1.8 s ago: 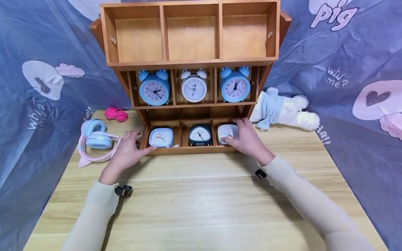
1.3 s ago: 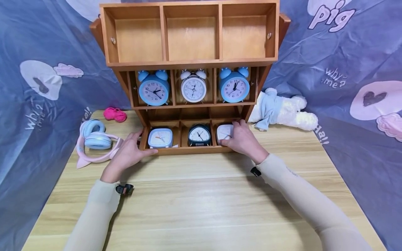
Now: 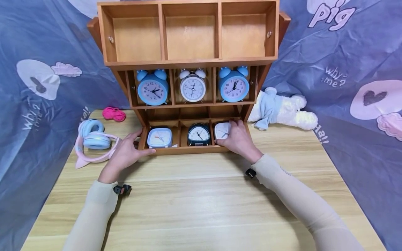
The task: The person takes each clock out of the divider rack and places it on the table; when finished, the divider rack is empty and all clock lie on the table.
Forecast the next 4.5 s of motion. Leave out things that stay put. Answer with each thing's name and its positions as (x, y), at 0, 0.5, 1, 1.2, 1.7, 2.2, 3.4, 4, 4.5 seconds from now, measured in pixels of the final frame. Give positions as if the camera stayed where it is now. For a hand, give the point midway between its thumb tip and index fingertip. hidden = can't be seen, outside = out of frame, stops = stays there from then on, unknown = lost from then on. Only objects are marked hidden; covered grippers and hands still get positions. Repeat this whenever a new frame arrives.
white square alarm clock: (224, 132) (225, 128) (229, 127) (232, 127) (242, 128) (252, 129) (263, 133) stops
right hand: (228, 131) (230, 129) (233, 127) (236, 126) (246, 127) (257, 127) (268, 131) stops

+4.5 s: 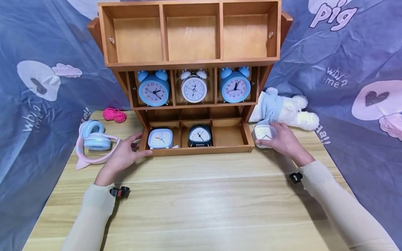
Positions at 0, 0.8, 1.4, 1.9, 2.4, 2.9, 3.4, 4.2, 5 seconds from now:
right hand: (269, 132) (271, 128) (257, 129) (233, 134) (212, 134) (205, 134) (201, 135) (196, 136) (196, 137)

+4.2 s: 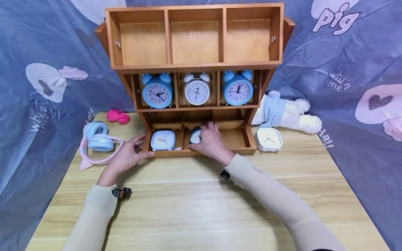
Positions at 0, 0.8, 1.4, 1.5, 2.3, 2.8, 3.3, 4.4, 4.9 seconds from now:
dark green twin-bell alarm clock: (199, 137) (198, 136) (197, 134) (198, 134) (214, 135) (237, 141) (255, 143) (287, 141) (295, 141)
right hand: (199, 138) (198, 139) (197, 136) (197, 136) (214, 136) (237, 141) (255, 144) (290, 139) (297, 139)

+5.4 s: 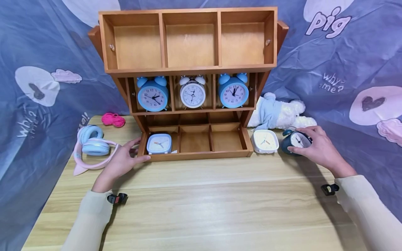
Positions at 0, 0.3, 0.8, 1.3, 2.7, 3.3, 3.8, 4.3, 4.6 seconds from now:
right hand: (299, 140) (298, 141) (293, 140) (292, 139) (292, 133) (275, 134) (260, 135) (240, 132) (227, 130)

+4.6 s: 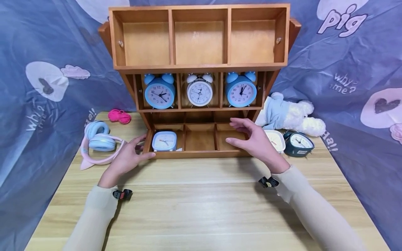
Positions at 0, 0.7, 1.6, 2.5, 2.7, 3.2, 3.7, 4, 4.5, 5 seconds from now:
right hand: (233, 129) (203, 132) (167, 142) (162, 138) (162, 138) (161, 139) (161, 141) (161, 141) (162, 138) (161, 136)

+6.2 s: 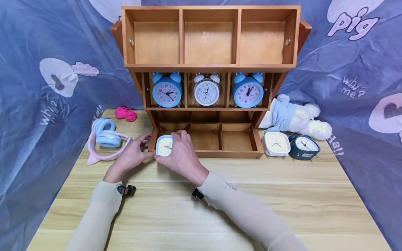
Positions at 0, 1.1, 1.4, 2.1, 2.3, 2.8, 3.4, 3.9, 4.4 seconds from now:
light blue square alarm clock: (166, 146) (164, 167) (164, 168) stops
right hand: (167, 146) (163, 167) (163, 169) (162, 168) (162, 168) (164, 166) (170, 156) (193, 136) (234, 111)

